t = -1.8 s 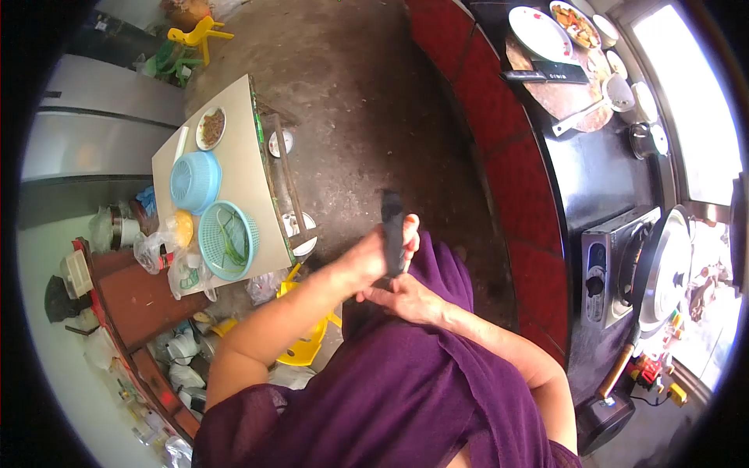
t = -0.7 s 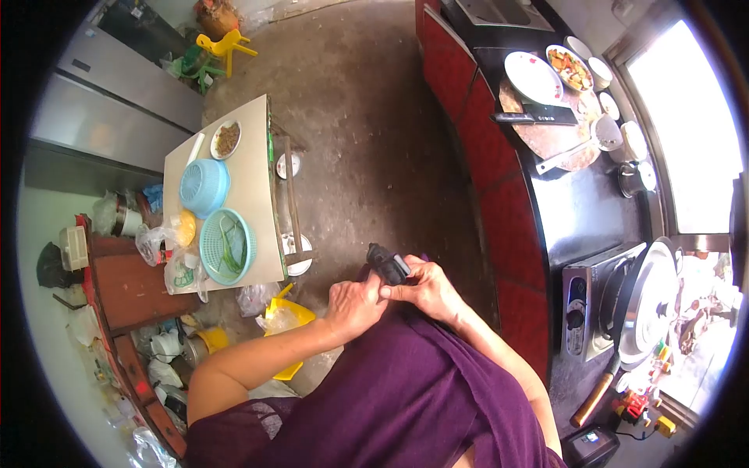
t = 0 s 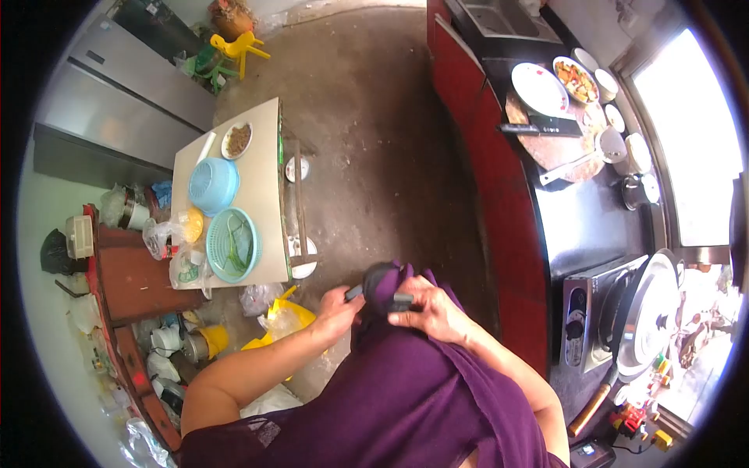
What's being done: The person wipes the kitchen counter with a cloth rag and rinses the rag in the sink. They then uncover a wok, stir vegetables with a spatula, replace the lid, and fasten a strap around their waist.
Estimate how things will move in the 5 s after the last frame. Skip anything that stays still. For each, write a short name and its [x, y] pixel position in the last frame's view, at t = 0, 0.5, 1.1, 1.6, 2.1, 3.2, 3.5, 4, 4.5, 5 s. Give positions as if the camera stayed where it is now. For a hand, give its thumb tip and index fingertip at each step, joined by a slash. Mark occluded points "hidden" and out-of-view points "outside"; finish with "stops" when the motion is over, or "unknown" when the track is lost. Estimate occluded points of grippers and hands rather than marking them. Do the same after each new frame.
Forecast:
black waist bag with buckle strap: [380, 290] [387, 293] [402, 304] [390, 305] [394, 309] [399, 305] [399, 305] [402, 307] [405, 313] [406, 313]
left hand: [362, 300]/[363, 302] [368, 304]/[366, 301] [405, 323]/[381, 309] [402, 320]/[386, 311] [393, 319]/[381, 320] [389, 302]/[389, 308] [391, 318]/[393, 313] [397, 323]/[380, 312] [394, 329]/[384, 313] [403, 334]/[386, 311]
right hand: [393, 321]/[393, 305] [414, 298]/[404, 300] [410, 318]/[402, 296] [409, 328]/[396, 299] [407, 329]/[406, 321] [405, 311]/[407, 327] [407, 304]/[405, 314] [404, 314]/[405, 297] [404, 324]/[392, 301] [405, 320]/[397, 308]

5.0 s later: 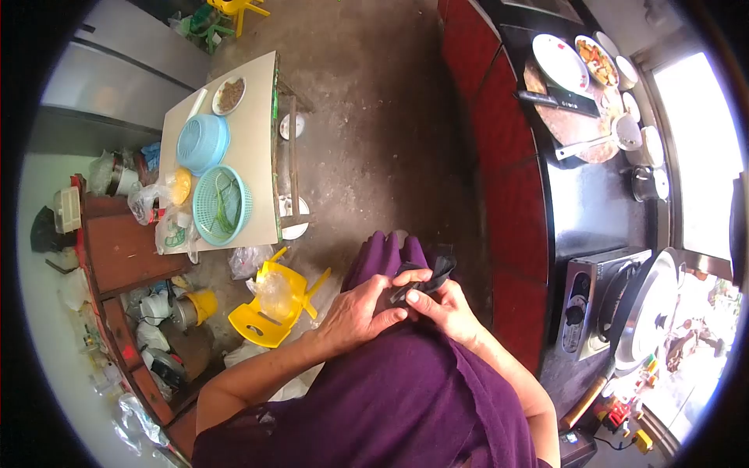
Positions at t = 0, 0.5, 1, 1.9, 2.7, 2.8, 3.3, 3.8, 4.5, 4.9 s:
black waist bag with buckle strap: [410, 288] [414, 292] [414, 279] [409, 288] [381, 291] [368, 289] [352, 300] [485, 392] [452, 363] [476, 362]
left hand: [406, 313]/[387, 284] [406, 318]/[379, 282] [408, 301]/[383, 278] [381, 266]/[391, 260] [323, 345]/[325, 343] [320, 353]/[324, 352] [315, 326]/[323, 321] [376, 291]/[379, 269] [398, 281]/[397, 258] [396, 280]/[393, 256]
right hand: [410, 297]/[400, 281] [410, 307]/[408, 285] [414, 292]/[410, 272] [411, 320]/[410, 257] [469, 384]/[470, 383] [475, 383]/[477, 383] [480, 351]/[482, 355] [484, 323]/[481, 318] [472, 379]/[468, 366] [509, 369]/[491, 363]

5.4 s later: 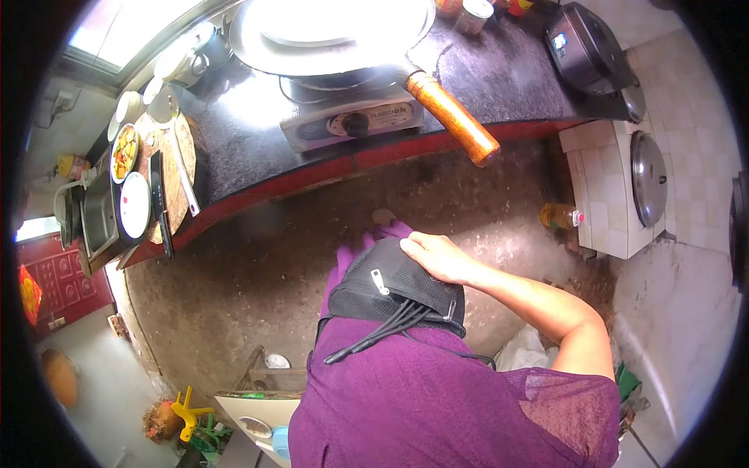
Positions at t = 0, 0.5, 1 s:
black waist bag with buckle strap: [396, 290] [406, 283] [310, 391]
left hand: [326, 371]/[316, 364] [331, 375]/[321, 369] [324, 411]/[323, 419]
right hand: [405, 243]/[411, 250] [424, 240]/[425, 242] [389, 215]/[390, 214]

